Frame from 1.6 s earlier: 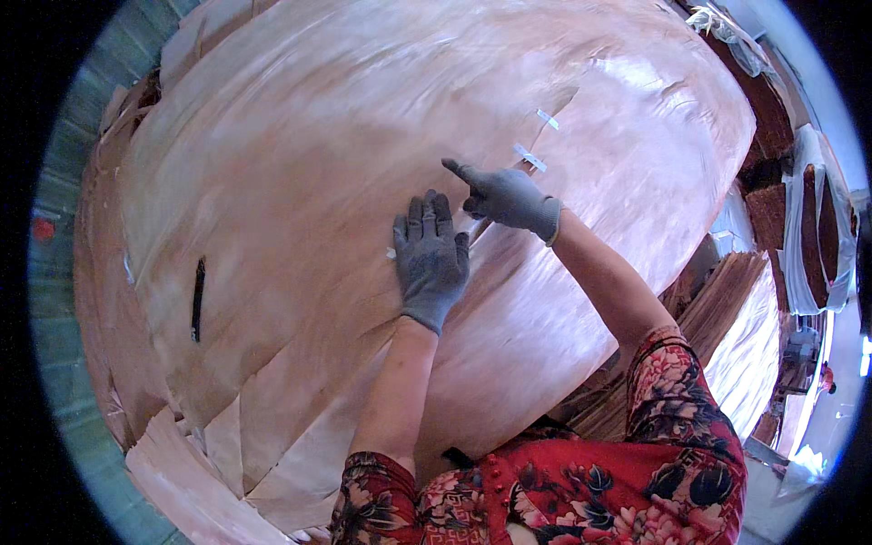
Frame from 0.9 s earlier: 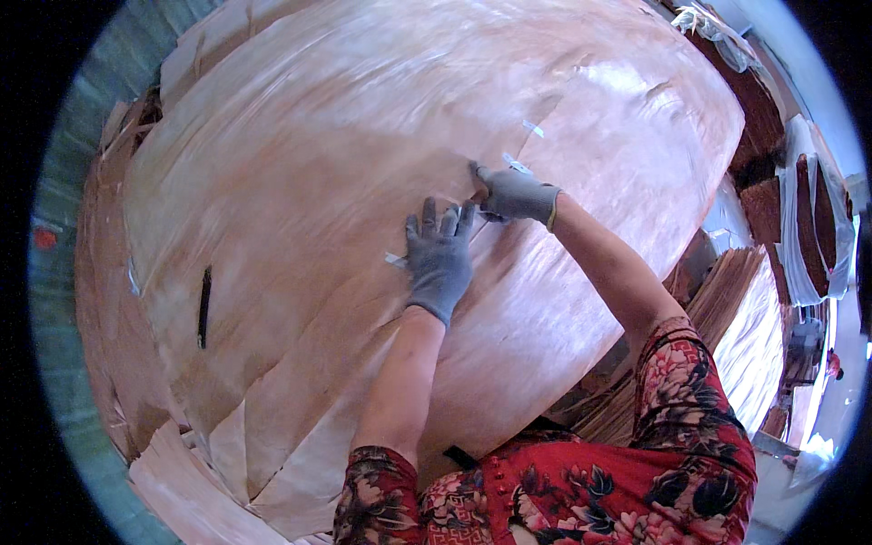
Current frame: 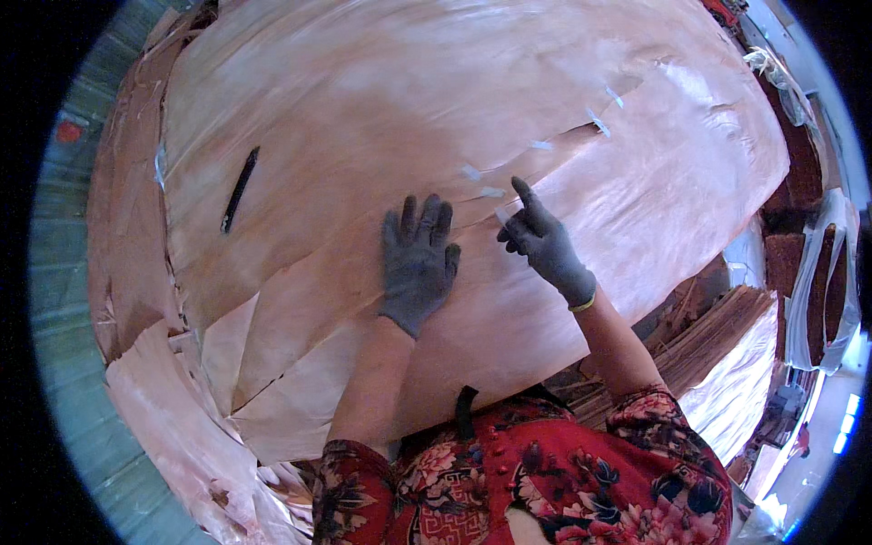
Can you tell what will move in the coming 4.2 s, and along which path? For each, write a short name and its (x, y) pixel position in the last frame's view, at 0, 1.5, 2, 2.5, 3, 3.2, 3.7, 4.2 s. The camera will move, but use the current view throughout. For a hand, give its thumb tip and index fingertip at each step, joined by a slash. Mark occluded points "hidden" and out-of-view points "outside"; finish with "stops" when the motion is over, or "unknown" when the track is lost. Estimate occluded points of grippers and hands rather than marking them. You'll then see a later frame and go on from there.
short white tape strip: (501, 217) (485, 293) (390, 295) (308, 255) (313, 256) (306, 261) (286, 276) (224, 318)
left hand: (452, 251)/(441, 206) (464, 260)/(470, 226) (320, 306)/(302, 273) (310, 313)/(293, 277) (321, 288)/(320, 250) (322, 289)/(318, 252) (235, 330)/(207, 309) (236, 323)/(218, 301)
right hand: (508, 224)/(515, 180) (498, 269)/(513, 234) (413, 285)/(422, 236) (323, 254)/(335, 204) (334, 250)/(350, 208) (332, 267)/(344, 226) (305, 283)/(307, 237) (242, 311)/(227, 276)

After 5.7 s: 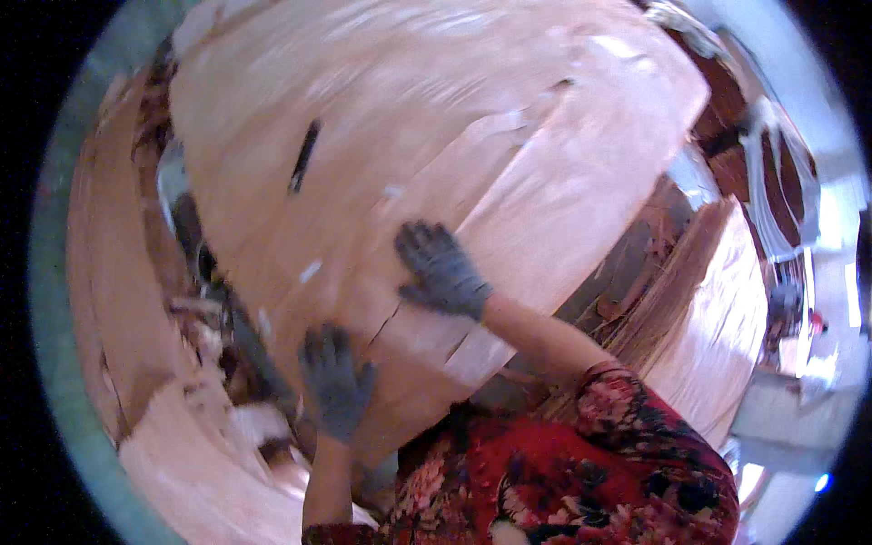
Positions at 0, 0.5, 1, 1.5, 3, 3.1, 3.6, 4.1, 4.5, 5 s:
large wood veneer sheet: (429, 116) (449, 90) (416, 86) (385, 93) (388, 150) stops
long white tape strip: hidden hidden hidden hidden (165, 230) (165, 217) (173, 288) (212, 283) (255, 286) (256, 305)
left hand: (368, 366)/(337, 333) (360, 355)/(329, 321) (301, 415)/(266, 376) (228, 371)/(215, 344) (177, 258)/(195, 260) (182, 249)/(199, 251) (172, 291)/(181, 280) (201, 270)/(202, 269) (230, 256)/(230, 254) (232, 259)/(232, 258)
right hand: (401, 289)/(400, 238) (357, 301)/(370, 250) (378, 294)/(390, 247) (297, 276)/(308, 233) (167, 264)/(173, 263) (165, 268)/(168, 262) (176, 290)/(177, 252) (213, 306)/(220, 285) (229, 317)/(234, 291) (221, 298)/(233, 284)

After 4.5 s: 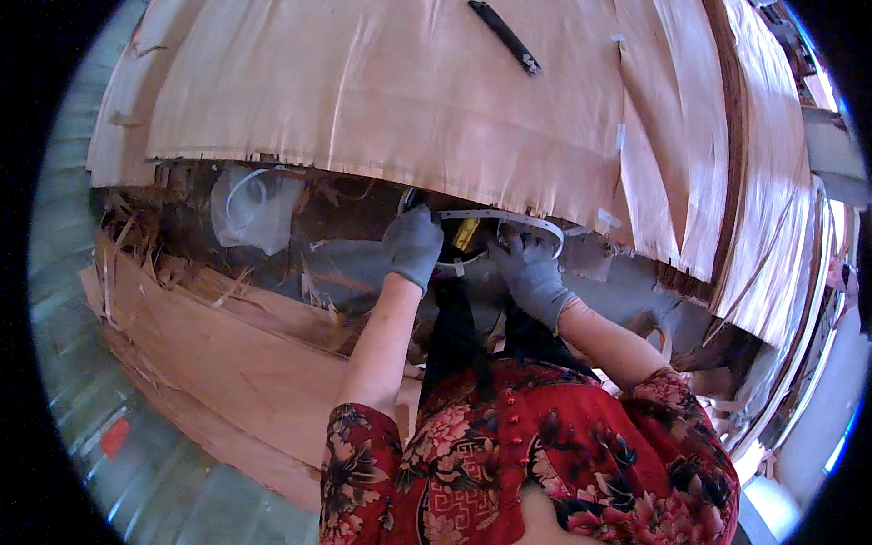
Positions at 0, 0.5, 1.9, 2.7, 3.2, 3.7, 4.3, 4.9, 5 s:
long white tape strip: (504, 217) (520, 233) (612, 323) (715, 225) (751, 223) (753, 237) (756, 254) (670, 252) (665, 261)
left hand: (431, 219)/(424, 220) (432, 221)/(428, 222) (619, 260)/(598, 253) (703, 245)/(706, 268) (732, 233)/(746, 261) (728, 247)/(740, 272) (733, 272)/(733, 303) (646, 228)/(694, 203) (641, 229)/(684, 206)
right hand: (507, 270)/(493, 239) (486, 259)/(481, 235) (646, 281)/(632, 255) (734, 244)/(704, 215) (771, 233)/(749, 205) (776, 244)/(753, 223) (765, 271)/(751, 267) (661, 301)/(658, 288) (655, 293)/(654, 271)

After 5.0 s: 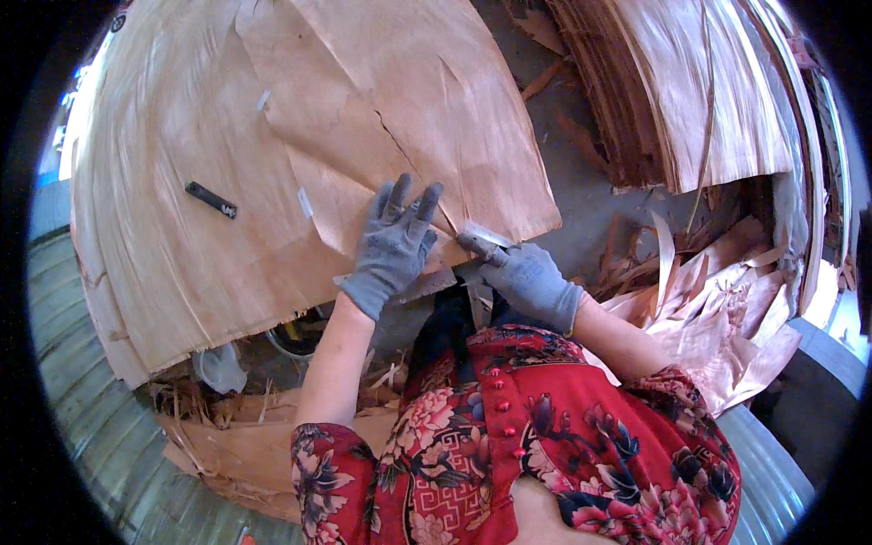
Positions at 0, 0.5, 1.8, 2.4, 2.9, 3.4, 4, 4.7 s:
long white tape strip: (490, 238) (500, 223) (474, 233) (449, 211) (514, 261) (522, 257) (521, 253) (415, 144)
left hand: (426, 235)/(437, 187) (448, 245)/(442, 186) (432, 240)/(452, 203) (438, 241)/(437, 188) (449, 238)/(417, 171) (443, 223)/(403, 166) (461, 175)/(449, 134) (436, 176)/(370, 159)
right hand: (495, 282)/(477, 263) (487, 291)/(486, 283) (468, 244)/(456, 243) (469, 213)/(466, 210) (472, 220)/(471, 215) (450, 212)/(469, 204) (481, 207)/(485, 204) (415, 140)/(422, 142)

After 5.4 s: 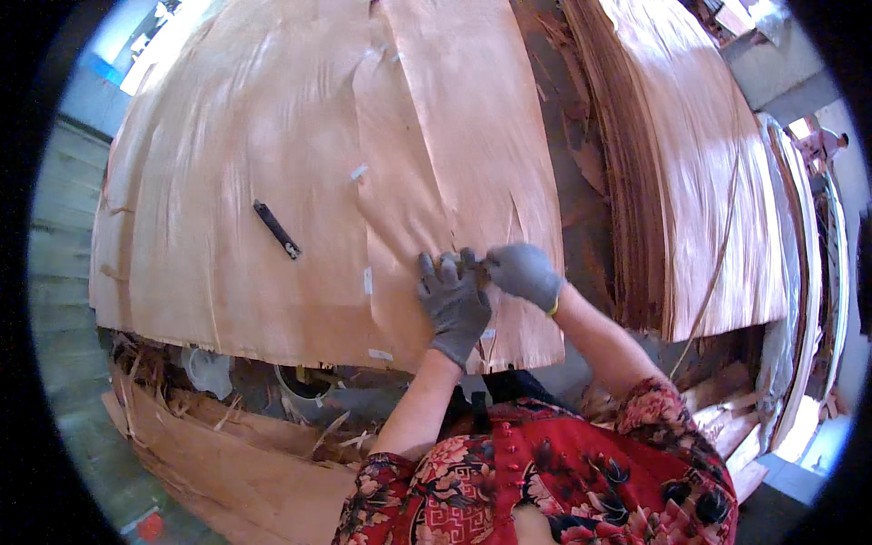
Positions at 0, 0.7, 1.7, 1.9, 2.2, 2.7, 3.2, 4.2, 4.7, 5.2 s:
large wood veneer sheet: (313, 109) (290, 121) (285, 70) stops
black utility knife: (277, 230) (277, 230) (267, 245) (362, 239) (453, 258) (455, 226) (484, 60) outside outside outside
long white tape strip: (480, 264) (561, 347) (607, 407) (646, 383) (675, 347) (681, 260) (656, 128) outside outside outside
left hand: (476, 287)/(466, 252) (409, 309)/(373, 279) (280, 256)/(263, 241) (360, 266)/(353, 246) (439, 282)/(439, 265) (449, 247)/(440, 226) (484, 73)/(475, 64) outside outside outside
right hand: (486, 268)/(493, 268) (532, 290)/(526, 303) (624, 373)/(613, 376) (658, 354)/(649, 354) (685, 315)/(676, 316) (690, 230)/(686, 233) (658, 106)/(654, 108) outside outside outside

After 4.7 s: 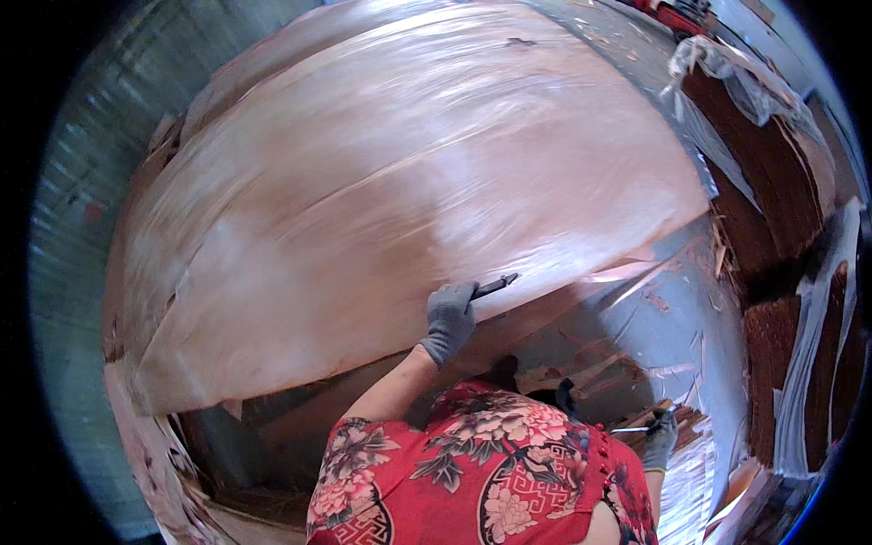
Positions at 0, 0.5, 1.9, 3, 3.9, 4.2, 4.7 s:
large wood veneer sheet: (368, 204) (368, 204) (592, 126) (559, 158) (545, 104) (540, 103) (534, 115)
black utility knife: (490, 287) (528, 246) (566, 297) (613, 205) (590, 158) (593, 158) (600, 147)
long white tape strip: (631, 429) (686, 331) (727, 214) (745, 303) (678, 119) (671, 119) (672, 105)
left hand: (471, 301)/(479, 289) (509, 263)/(515, 255) (569, 314)/(562, 298) (594, 223)/(597, 212) (577, 167)/(577, 146) (581, 170)/(578, 147) (586, 161)/(583, 148)
right hand: (671, 415)/(664, 413) (702, 310)/(693, 311) (711, 197)/(702, 198) (733, 271)/(727, 271) (675, 124)/(675, 128) (669, 124)/(669, 128) (657, 125)/(657, 117)

